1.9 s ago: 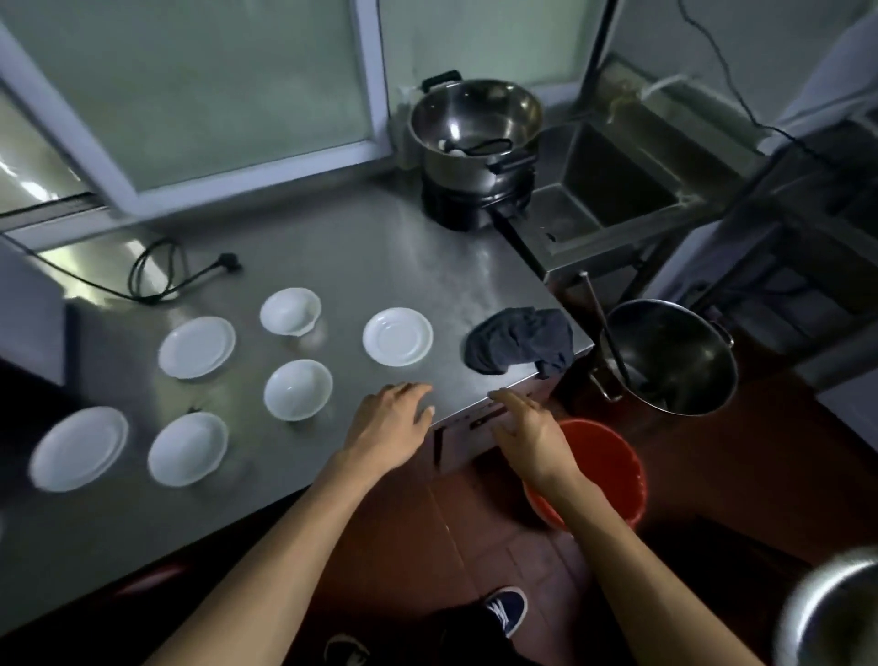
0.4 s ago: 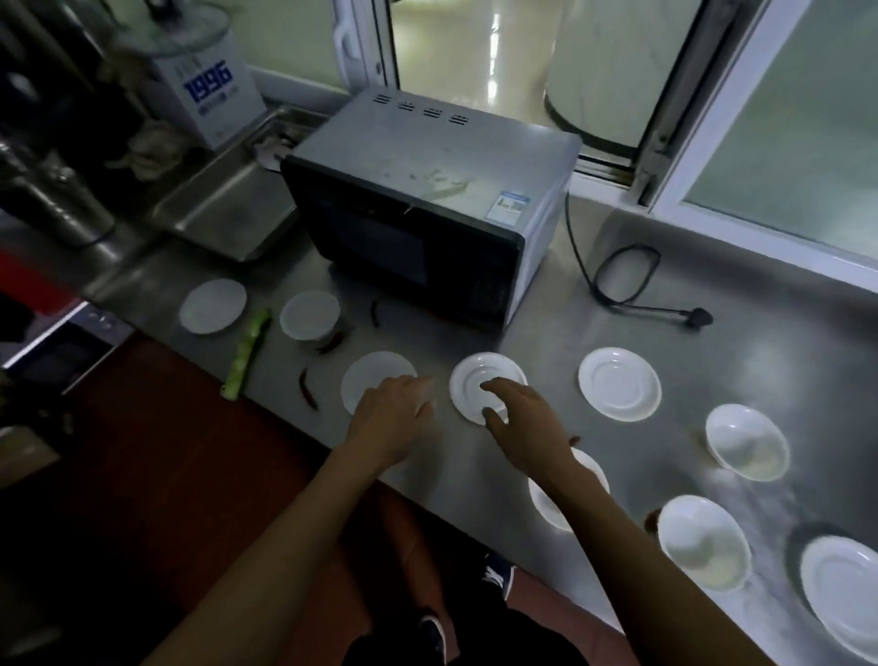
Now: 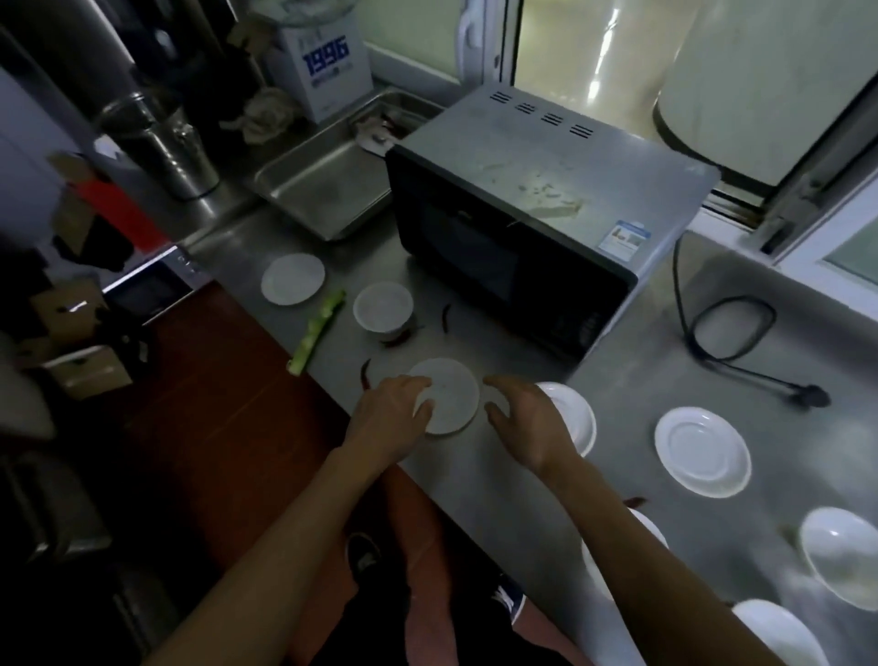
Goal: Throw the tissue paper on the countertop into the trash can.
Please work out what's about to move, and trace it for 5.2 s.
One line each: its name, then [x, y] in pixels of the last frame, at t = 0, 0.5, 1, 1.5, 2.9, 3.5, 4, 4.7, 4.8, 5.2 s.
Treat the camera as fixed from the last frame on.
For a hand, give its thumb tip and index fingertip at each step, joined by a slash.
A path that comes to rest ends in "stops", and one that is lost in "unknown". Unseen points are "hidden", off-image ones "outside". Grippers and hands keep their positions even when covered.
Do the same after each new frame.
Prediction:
small white tissue scrap: hidden hidden [498, 168] [498, 168] [498, 168] [500, 167] [505, 170] [520, 200] [527, 216] [565, 373]
thin white tissue scrap: [513, 225] [513, 225] [513, 225] [513, 225] [513, 225] [513, 225] [513, 225] [525, 214] [523, 225] [556, 397]
left hand: [430, 400]/[428, 378] [340, 349]/[347, 330] [360, 322]/[369, 309] [436, 288]/[445, 280] [490, 189]/[501, 184] [487, 157]/[492, 150] [492, 156]/[492, 157] [494, 185]/[494, 187] [499, 200]/[497, 201] [528, 300]/[529, 297]
right hand: [488, 411]/[487, 386] [395, 364]/[398, 343] [405, 349]/[410, 330] [462, 326]/[473, 307] [567, 204]/[567, 204] [560, 207]/[564, 223] [563, 210]/[564, 221] [547, 227]/[544, 232] [543, 241]/[540, 244] [567, 365]/[565, 365]

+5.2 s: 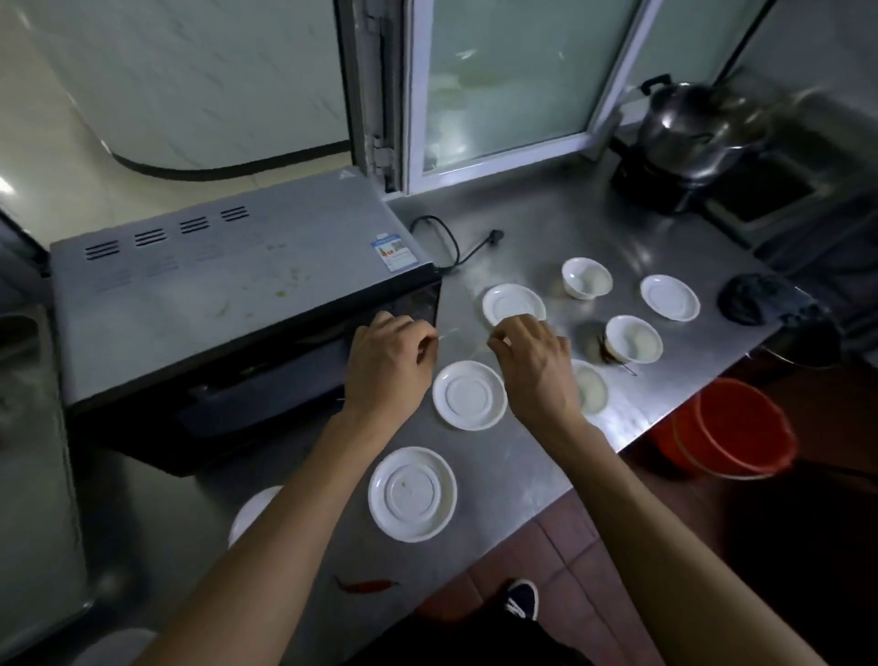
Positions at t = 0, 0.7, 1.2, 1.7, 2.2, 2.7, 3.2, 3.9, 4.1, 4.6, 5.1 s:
small white tissue scrap: [498, 353] [771, 425] outside hidden hidden hidden hidden hidden hidden hidden hidden
thin white tissue scrap: [525, 367] [799, 452] outside hidden hidden hidden hidden hidden hidden hidden hidden
left hand: [428, 348]/[426, 346] [758, 432]/[761, 433] outside [871, 392]/[875, 392] [872, 375]/[875, 376] outside [799, 403]/[802, 404] [737, 415]/[745, 417] [740, 414]/[745, 416] [741, 422]/[745, 423] [758, 413]/[753, 412]
right hand: [501, 346]/[502, 348] [812, 454]/[815, 463] outside outside outside outside [832, 424]/[828, 425] [766, 437]/[761, 436] [766, 435]/[765, 433] [756, 433]/[757, 434] [772, 426]/[770, 424]

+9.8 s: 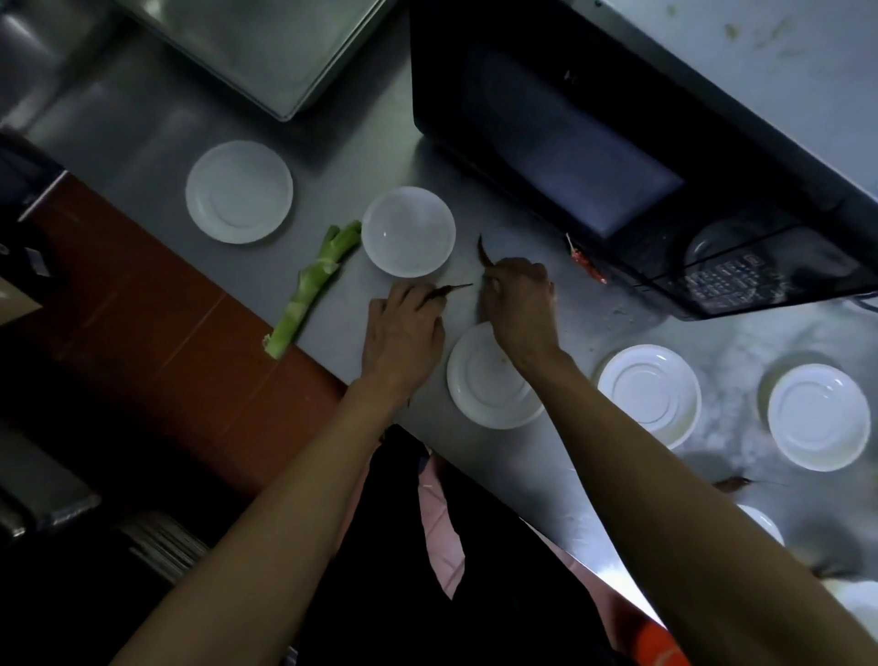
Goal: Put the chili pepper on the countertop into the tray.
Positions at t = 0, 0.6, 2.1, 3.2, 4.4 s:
dried red chili with thin stem: [440, 291] [452, 303] [47, 241] outside outside
dark red dried chili: [484, 253] [484, 287] [88, 214] outside outside
left hand: [430, 321]/[437, 305] [433, 315]/[433, 312] outside/[14, 240] outside outside
right hand: [498, 287]/[491, 293] [494, 302]/[487, 301] [115, 233]/[104, 219] [266, 11]/outside outside

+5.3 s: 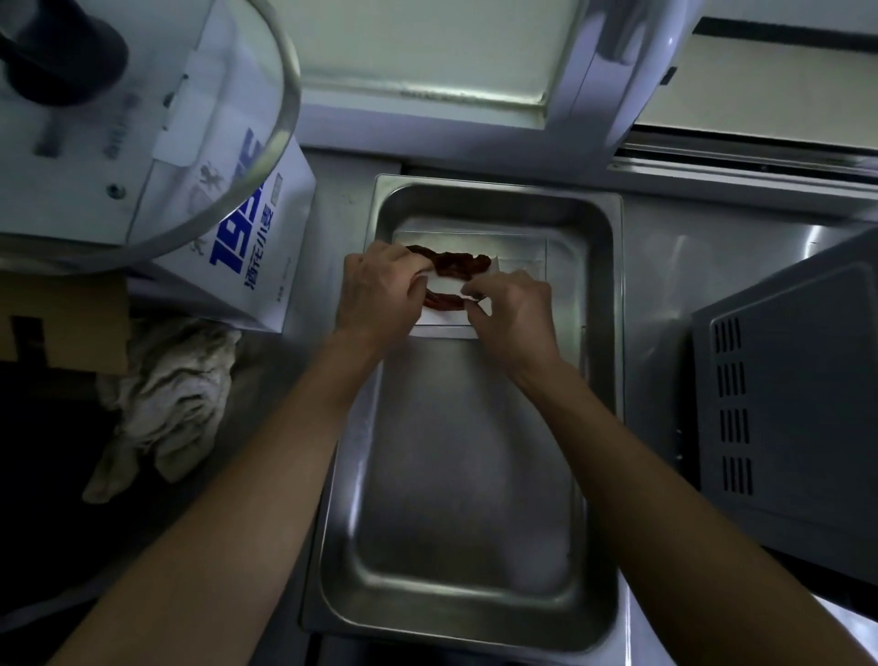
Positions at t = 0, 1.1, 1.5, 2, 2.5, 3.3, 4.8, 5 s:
left hand: [419, 272]/[425, 264] [584, 641]/[587, 590] outside outside outside outside outside outside
right hand: [473, 302]/[465, 290] outside outside outside outside outside outside outside

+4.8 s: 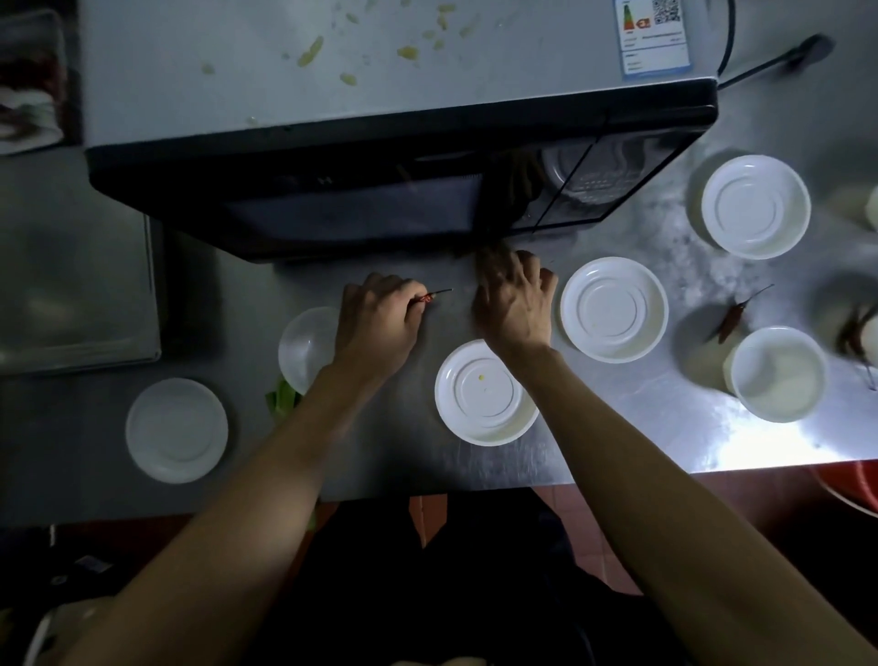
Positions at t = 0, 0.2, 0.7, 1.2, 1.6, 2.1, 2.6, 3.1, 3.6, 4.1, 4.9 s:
long curved dried chili: [425, 297] [423, 302] [418, 305] [406, 302] [337, 306] [150, 361] outside outside outside outside outside
bright red dried chili: hidden [471, 257] [466, 265] [450, 270] [393, 282] [195, 332] outside outside outside outside outside
left hand: [414, 302]/[415, 299] [413, 307]/[415, 303] [407, 310]/[411, 307] [396, 310]/[399, 304] [328, 316]/[332, 306] [139, 374]/[145, 368] outside outside outside outside outside
right hand: [493, 293]/[489, 259] [489, 296]/[483, 254] [467, 282]/[475, 259] [472, 290]/[465, 277] [415, 295]/[405, 288] [210, 346]/[206, 341] outside/[2, 312] outside outside outside outside

